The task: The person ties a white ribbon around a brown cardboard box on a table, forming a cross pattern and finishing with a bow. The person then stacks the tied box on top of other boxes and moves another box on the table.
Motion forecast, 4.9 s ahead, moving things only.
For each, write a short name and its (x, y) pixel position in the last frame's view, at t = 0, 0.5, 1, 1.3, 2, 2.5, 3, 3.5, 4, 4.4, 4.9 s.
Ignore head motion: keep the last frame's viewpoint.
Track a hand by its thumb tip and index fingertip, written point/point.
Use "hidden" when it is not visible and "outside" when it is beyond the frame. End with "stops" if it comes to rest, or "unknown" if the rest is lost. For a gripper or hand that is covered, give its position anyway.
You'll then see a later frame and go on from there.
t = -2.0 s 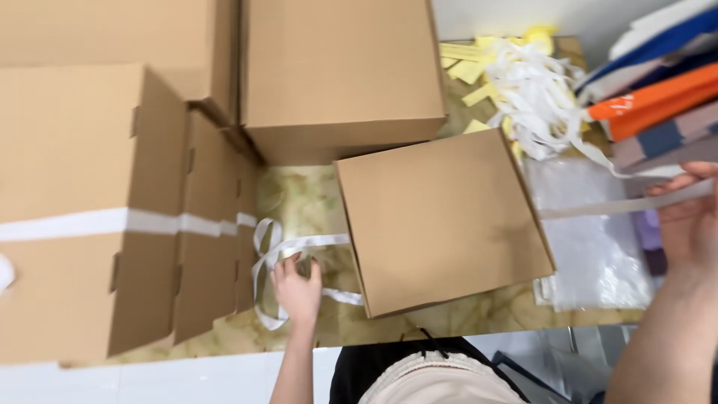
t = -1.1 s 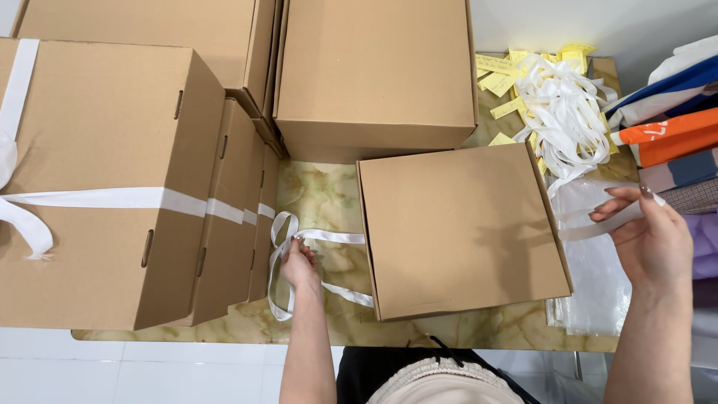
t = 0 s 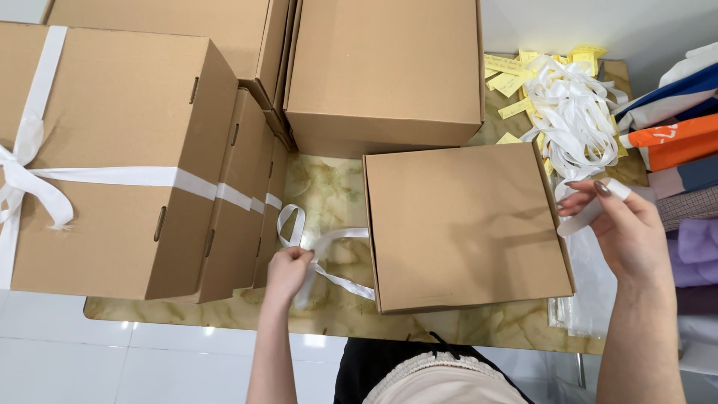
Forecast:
white ribbon: (325, 241) (365, 243) (466, 214) (441, 202) (496, 190) (510, 215) (475, 218) (499, 206) (482, 240) (480, 217) (448, 197)
left hand: (311, 253)/(312, 265) (379, 230)/(383, 247) (499, 247)/(501, 263) (468, 215)/(485, 222) (534, 159)/(547, 169) (559, 182)/(558, 197) (520, 193)/(508, 164) (540, 161)/(527, 148) (415, 169)/(414, 157) (404, 168)/(412, 165) (393, 202)/(388, 202)
right hand: (599, 188)/(574, 186) (525, 178)/(510, 144) (361, 149)/(336, 149) (420, 94)/(401, 134) outside outside (540, 94)/(504, 121) (473, 241)/(463, 240) (649, 231)/(658, 229) (667, 181)/(659, 183) (676, 113)/(677, 140)

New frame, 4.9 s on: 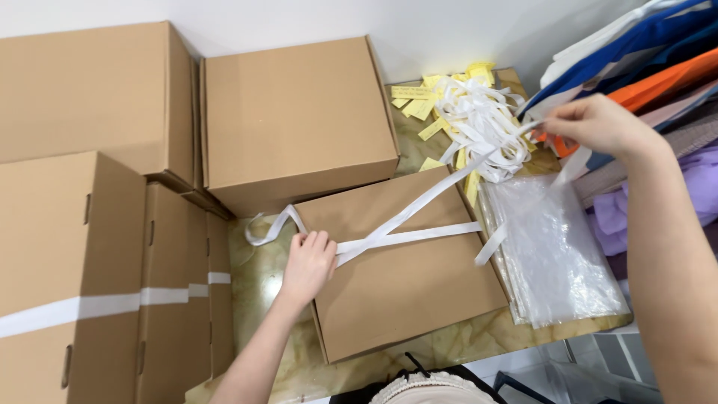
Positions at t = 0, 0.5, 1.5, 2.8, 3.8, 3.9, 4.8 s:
white ribbon: (379, 237) (371, 266) (381, 261) (390, 272) (401, 270) (399, 268) (392, 251)
left hand: (333, 252)/(328, 253) (330, 292)/(330, 292) (351, 342)/(343, 349) (387, 307)/(378, 310) (397, 235)/(397, 240) (400, 229)/(398, 235) (395, 205)/(392, 212)
right hand: (542, 124)/(550, 146) (444, 123)/(451, 97) (375, 269)/(386, 286) (396, 311)/(398, 314) (405, 327)/(401, 316) (406, 329)/(405, 308) (448, 348)/(439, 353)

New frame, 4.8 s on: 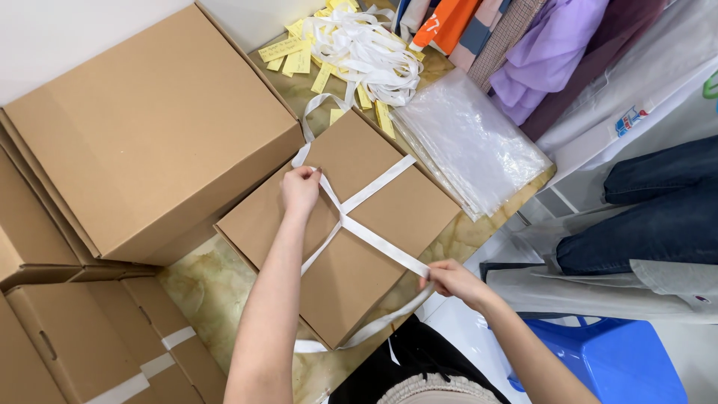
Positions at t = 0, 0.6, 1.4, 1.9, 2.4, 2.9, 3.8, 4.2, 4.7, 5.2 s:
brown cardboard box: (340, 224) (340, 224) (340, 224) (340, 224) (340, 224) (361, 229) (384, 259) (382, 258) (383, 254) (376, 248)
white ribbon: (342, 217) (343, 217) (344, 212) (350, 215) (364, 222) (364, 222) (392, 253) (391, 250) (388, 252) (390, 238)
left hand: (320, 174)/(321, 182) (313, 173)/(315, 181) (314, 170)/(317, 178) (313, 173)/(305, 176) (269, 289)/(243, 290) (318, 312)/(292, 314) (342, 326)/(321, 337) (335, 322)/(317, 334) (324, 309)/(293, 322) (314, 246)/(307, 224)
right hand: (429, 277)/(424, 286) (452, 296)/(456, 308) (486, 293)/(478, 304) (487, 280)/(487, 262) (423, 190)/(448, 160) (437, 192)/(454, 205) (446, 208)/(450, 200) (439, 199)/(442, 195) (400, 204)/(402, 182) (358, 206)/(354, 205)

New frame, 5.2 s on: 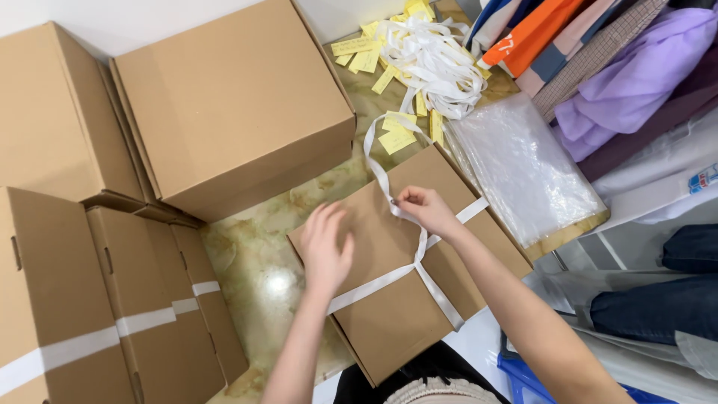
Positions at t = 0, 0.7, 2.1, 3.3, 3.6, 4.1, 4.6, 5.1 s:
left hand: (348, 234)/(347, 212) (360, 194)/(360, 199) (338, 176)/(338, 177) (376, 194)/(386, 179) (380, 184)/(380, 184) (359, 177)/(364, 175) (356, 186)/(365, 171) (365, 182)/(364, 171)
right hand: (397, 207)/(393, 205) (416, 204)/(414, 207) (472, 301)/(480, 320) (469, 294)/(468, 303) (468, 295)/(467, 305) (468, 300)/(467, 309) (471, 307)/(470, 319) (471, 315)/(469, 322)

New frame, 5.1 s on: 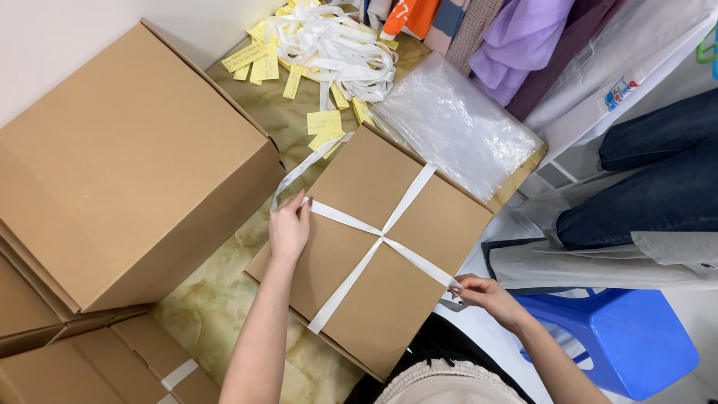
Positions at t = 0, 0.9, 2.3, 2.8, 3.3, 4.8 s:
brown cardboard box: (371, 250) (380, 261) (380, 245) (356, 240) (331, 226) (256, 204)
white ribbon: (383, 236) (393, 249) (349, 203) (319, 195) (296, 188) (304, 196)
left hand: (309, 202)/(304, 190) (324, 212)/(312, 216) (303, 205)/(297, 223) (238, 350)/(228, 285) (290, 322)/(232, 310) (231, 315)/(207, 315)
right hand: (456, 292)/(457, 299) (461, 303)/(460, 309) (448, 251)/(442, 255) (423, 223)/(416, 226) (397, 212)/(388, 211) (390, 261)/(395, 272)

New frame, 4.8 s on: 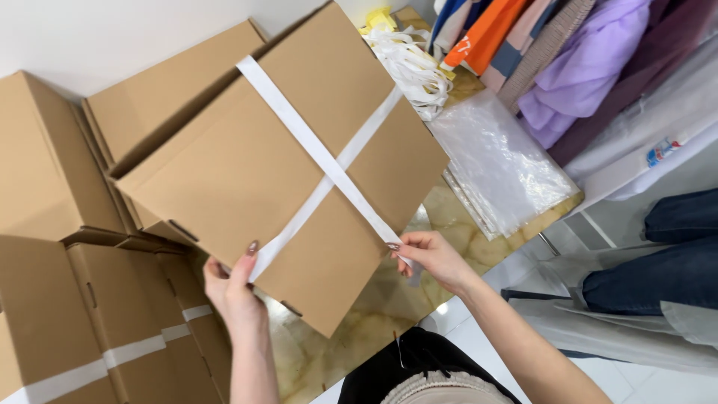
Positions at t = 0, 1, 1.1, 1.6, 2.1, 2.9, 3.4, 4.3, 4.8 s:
brown cardboard box: (294, 168) (243, 139) (235, 147) (245, 180) (293, 212) (380, 273) (375, 266) stops
white ribbon: (334, 172) (292, 141) (295, 154) (313, 197) (346, 215) (400, 264) (388, 263) (384, 260) (380, 260)
left hand: (252, 250)/(232, 248) (134, 292)/(125, 273) (118, 310)/(116, 308) (117, 334)/(121, 337) (219, 351)/(218, 330) (316, 314)/(307, 312) (332, 296)/(305, 297) (407, 297)/(404, 301) (398, 304)/(401, 307)
right hand: (394, 249)/(397, 259) (415, 200)/(412, 184) (415, 198)/(412, 186) (398, 238)/(402, 240) (454, 301)/(469, 306) (492, 298)/(497, 306) (462, 281)/(469, 287) (447, 267)/(429, 254) (417, 262)/(406, 239)

